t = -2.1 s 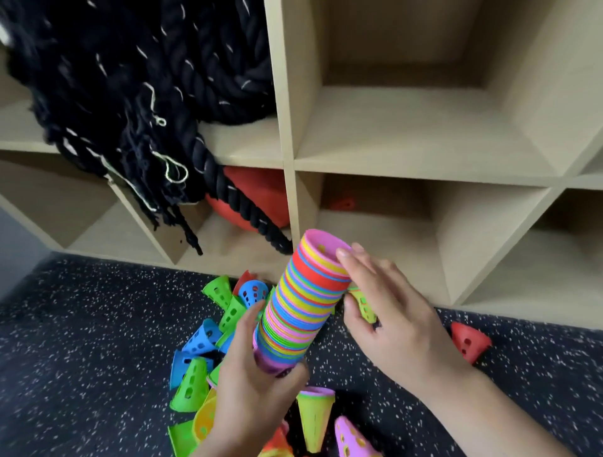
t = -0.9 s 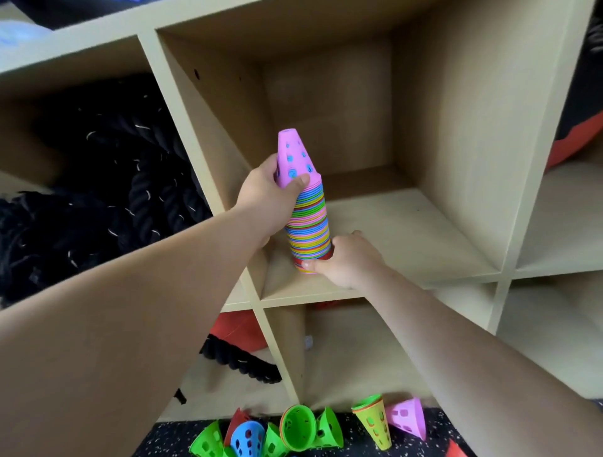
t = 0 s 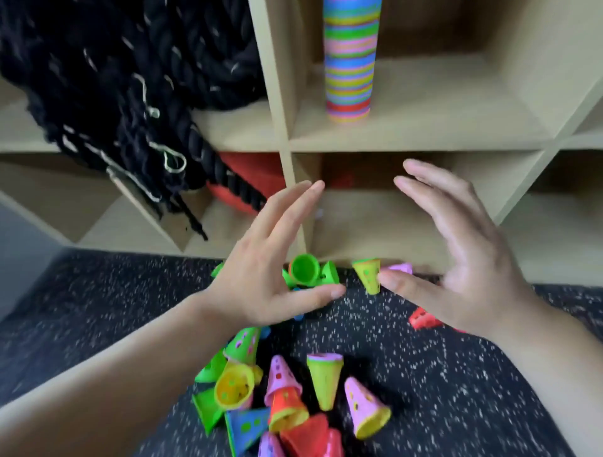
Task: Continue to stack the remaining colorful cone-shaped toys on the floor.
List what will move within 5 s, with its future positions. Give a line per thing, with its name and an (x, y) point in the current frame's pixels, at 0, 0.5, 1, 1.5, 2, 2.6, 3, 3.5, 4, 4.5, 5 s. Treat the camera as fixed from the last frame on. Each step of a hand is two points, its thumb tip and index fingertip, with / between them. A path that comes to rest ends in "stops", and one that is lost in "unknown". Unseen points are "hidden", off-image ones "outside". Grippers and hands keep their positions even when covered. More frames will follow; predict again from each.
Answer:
yellow cone with nested cones: (325, 379) (325, 379) (324, 383) (316, 380) (292, 391) (283, 398) (281, 405) (271, 409) (246, 422) (263, 424) (233, 419)
pink cone with yellow inside: (366, 408) (366, 408) (366, 408) (366, 408) (358, 376) (289, 377) (290, 385) hidden hidden hidden hidden
red cone with pink inside: (333, 445) (333, 445) (333, 445) (333, 445) (333, 445) outside (351, 405) (285, 382) (257, 395) (267, 401) hidden
red cone: (306, 438) (306, 438) (306, 438) (306, 438) (306, 438) (306, 438) (306, 438) (306, 438) (308, 431) (287, 386) (236, 399)
left hand: (341, 280)/(317, 185) (304, 373)/(281, 300) (308, 420)/(287, 346) (334, 401)/(310, 351) (304, 418)/(278, 363) (304, 408)/(274, 359) (302, 418)/(274, 364) (292, 421)/(263, 363) (268, 434)/(240, 377) (287, 442)/(250, 377) (255, 438)/(213, 378)
right hand: (379, 262)/(398, 183) (353, 391)/(353, 318) (333, 377)/(329, 362) (341, 400)/(336, 364) (370, 370)/(367, 364) outside/(321, 450) (361, 399)/(356, 393) (323, 374)/(318, 371) (307, 437)/(308, 424) (306, 379)/(297, 370) (293, 396)/(284, 378)

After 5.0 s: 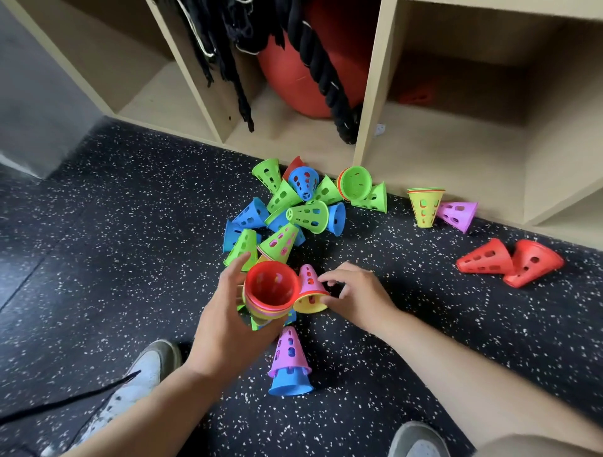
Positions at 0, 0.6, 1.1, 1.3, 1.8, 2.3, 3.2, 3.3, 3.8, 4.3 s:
yellow cone with nested cones: (268, 301) (298, 297) (287, 269) (282, 259) (291, 257) (313, 250) (334, 225) (339, 220) (320, 225) (326, 235)
red cone: (271, 285) (297, 289) hidden hidden hidden hidden hidden hidden hidden hidden
pink cone with red and yellow inside: (310, 289) (319, 263) (290, 250) (285, 241) (295, 237) hidden hidden hidden hidden hidden
green cone with blue inside: (312, 217) (312, 217) (312, 217) (308, 211) (368, 192) (317, 227) (333, 205) hidden hidden hidden
red cone with green inside: (354, 184) (354, 184) (354, 184) (354, 184) (354, 184) (354, 184) (367, 187) (347, 200) (323, 206) (326, 219)
green cone with pink inside: (279, 244) (279, 244) (279, 244) (279, 244) (279, 244) (279, 244) (279, 244) (294, 242) (366, 230) (354, 200)
left hand: (285, 323)/(254, 257) (314, 316)/(279, 245) (308, 292)/(262, 226) (304, 281)/(259, 218) (312, 273)/(266, 216) (334, 268)/(287, 210) (349, 239)/(312, 187) (352, 238)/(312, 186) (333, 249)/(296, 194) (339, 256)/(301, 200)
right hand: (322, 299)/(317, 281) (343, 252)/(338, 244) (327, 215)/(334, 211) (318, 217)/(320, 221) (388, 203)/(376, 199) (370, 195)/(366, 184) (385, 199)/(384, 188) (376, 207)/(371, 192) (374, 234)/(372, 240) (378, 212)/(373, 199)

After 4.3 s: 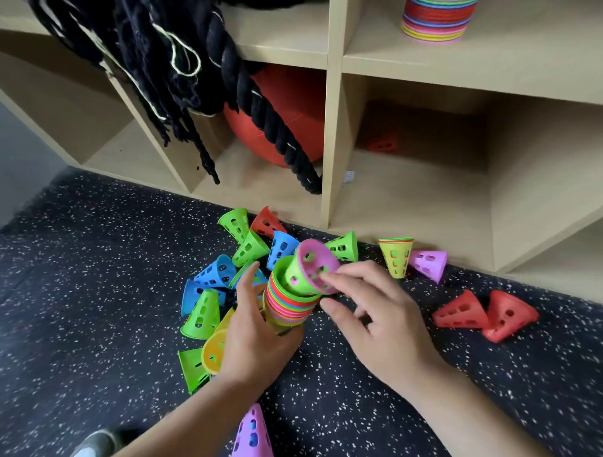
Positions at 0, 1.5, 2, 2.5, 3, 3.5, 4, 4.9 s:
yellow cone with nested cones: (287, 302) (317, 262) (344, 264) (343, 272) (359, 279) (364, 287) (379, 286) (351, 292)
green cone: (343, 247) (321, 240) hidden hidden hidden hidden hidden hidden
yellow cone with red and green inside: (396, 255) (396, 242) (352, 240) (352, 249) hidden hidden hidden hidden
pink cone: (430, 264) hidden (439, 260) (428, 233) (366, 254) (373, 263) hidden hidden
red cone: (461, 313) hidden hidden hidden (469, 313) (467, 269) (392, 262) hidden
red cone: (509, 314) (509, 314) (509, 314) (509, 314) (510, 312) (511, 309) (512, 307) (376, 260)
left hand: (302, 324)/(260, 264) (327, 289)/(290, 232) (355, 295)/(317, 234) (354, 302)/(315, 243) (367, 311)/(334, 250) (369, 316)/(338, 253) (383, 319)/(354, 253) (364, 325)/(326, 263)
right hand: (333, 288)/(330, 270) (408, 245)/(401, 241) (437, 251)/(437, 232) (451, 241)/(443, 232) (479, 289)/(498, 269) (505, 274)/(498, 265) (512, 300)/(525, 273) (408, 281)/(405, 263)

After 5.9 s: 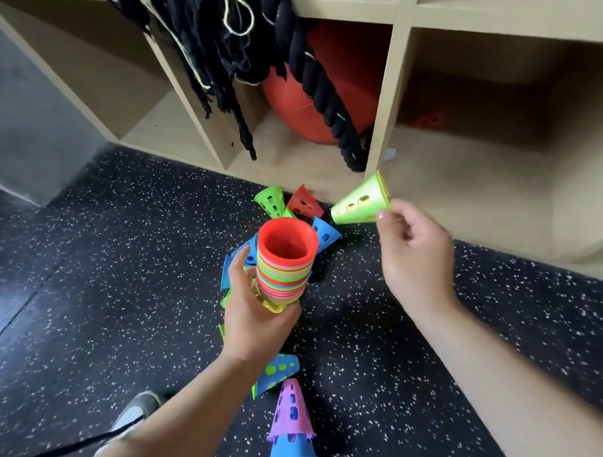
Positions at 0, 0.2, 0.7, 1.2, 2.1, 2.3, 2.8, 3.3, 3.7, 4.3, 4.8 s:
yellow cone with nested cones: (284, 269) (296, 261) (271, 254) (260, 238) (245, 246) (247, 236) (227, 244) (224, 246) (186, 279) (230, 267) (233, 265)
green cone with yellow inside: (363, 201) (308, 215) (271, 225) hidden hidden hidden hidden hidden hidden hidden hidden
blue cone: (325, 235) (322, 235) (316, 237) (260, 207) (245, 215) hidden hidden hidden hidden hidden hidden
blue cone with green inside: (298, 261) (298, 261) (298, 261) (298, 261) (276, 138) (243, 202) (221, 211) hidden hidden hidden hidden
green cone: (293, 228) (293, 228) (293, 228) (293, 228) (293, 228) (293, 228) (284, 230) (225, 210) (183, 246) (232, 234) hidden
green cone: (237, 292) (237, 292) hidden hidden hidden hidden hidden hidden (252, 291) (274, 173) (239, 228)
yellow cone: (276, 305) (276, 305) (276, 305) (276, 305) (276, 305) (276, 305) (276, 305) (276, 305) (276, 305) (276, 305) (315, 295)
left hand: (296, 304)/(255, 247) (311, 295)/(266, 240) (285, 287)/(242, 237) (277, 274)/(230, 224) (263, 279)/(217, 232) (266, 275)/(217, 226) (245, 278)/(196, 232) (241, 286)/(189, 238) (216, 313)/(157, 273) (246, 304)/(195, 257) (252, 304)/(200, 257)
right hand: (383, 212)/(378, 205) (328, 220)/(322, 207) (325, 238)/(324, 243) (270, 188)/(263, 171) (314, 144)/(309, 135) (251, 170)/(243, 160) (302, 222)/(295, 224) (281, 202)/(265, 189) (233, 304)/(236, 278) (291, 177)/(282, 160) (320, 285)/(316, 281)

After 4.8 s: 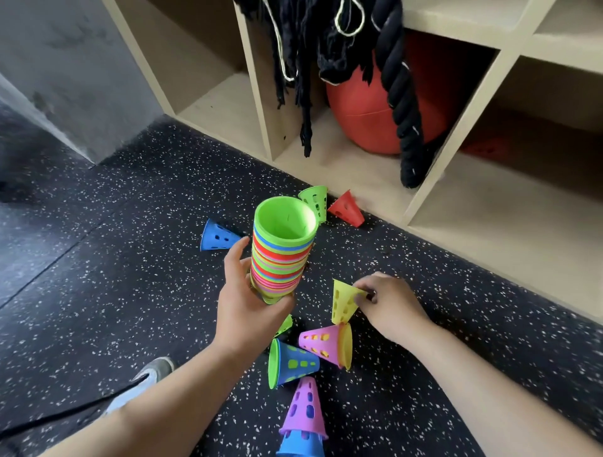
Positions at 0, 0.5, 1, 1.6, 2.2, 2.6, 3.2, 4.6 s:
yellow cone with nested cones: (281, 254) (296, 258) (287, 266) (286, 267) (233, 256) (199, 256) (207, 245) (245, 226)
green cone: (285, 221) (297, 229) hidden hidden hidden hidden hidden hidden
yellow cone: (346, 301) (326, 199) (292, 228) (293, 231) hidden hidden hidden hidden
pink cone with yellow inside: (328, 344) (328, 344) (326, 344) (354, 258) (234, 220) (195, 226) (205, 218) hidden
blue cone: (219, 236) (219, 236) (219, 236) (219, 236) (219, 236) (266, 255) (147, 172) hidden
blue cone: hidden (228, 270) (228, 270) (228, 270) (228, 270) (228, 270) (228, 270) (239, 192)
left hand: (293, 296)/(252, 241) (304, 301)/(265, 244) (295, 308)/(255, 251) (291, 309)/(252, 252) (253, 298)/(213, 251) (227, 289)/(187, 261) (229, 279)/(192, 247) (257, 268)/(230, 229)
right hand: (355, 291)/(350, 287) (357, 211)/(353, 188) (339, 340)/(339, 341) (378, 259)/(373, 250) (314, 204)/(299, 202) (273, 246)/(262, 244) (206, 157)/(194, 145) (312, 191)/(314, 172)

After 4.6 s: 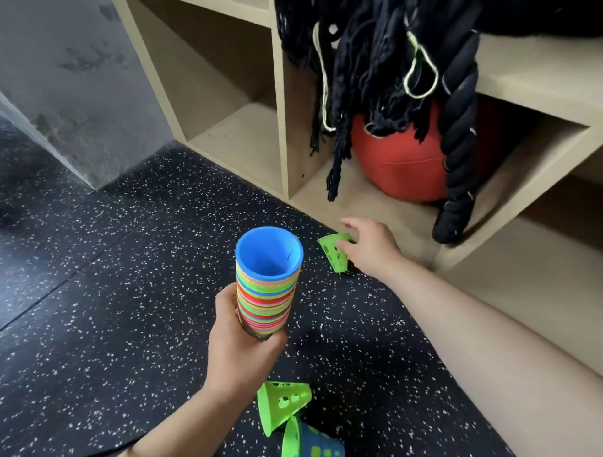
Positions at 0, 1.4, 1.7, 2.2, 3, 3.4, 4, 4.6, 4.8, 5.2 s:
yellow cone with nested cones: (267, 285) (268, 262) (271, 278) (294, 282) (389, 345) (321, 388) (303, 402) (333, 401) (280, 386) (246, 365)
blue cone: (269, 253) (269, 234) (275, 250) (299, 251) hidden hidden hidden hidden hidden hidden
green cone: (335, 251) outside outside outside outside outside outside (339, 346) (283, 335) (249, 317)
red cone: (371, 260) (371, 260) (371, 260) (370, 261) (423, 327) (330, 341) (312, 354) hidden hidden hidden
left hand: (278, 335)/(251, 290) (283, 305)/(260, 269) (280, 322)/(258, 285) (304, 329)/(282, 287) (389, 408)/(368, 351) outside/(293, 408) outside/(281, 420) outside/(305, 425) outside/(259, 413) (264, 432)/(226, 387)
right hand: (338, 241)/(340, 220) (343, 198)/(343, 198) (387, 320)/(392, 294) (370, 250)/(365, 248) (523, 384)/(508, 365) outside outside (498, 425)/(489, 399) (397, 443)/(385, 436) outside/(298, 449)

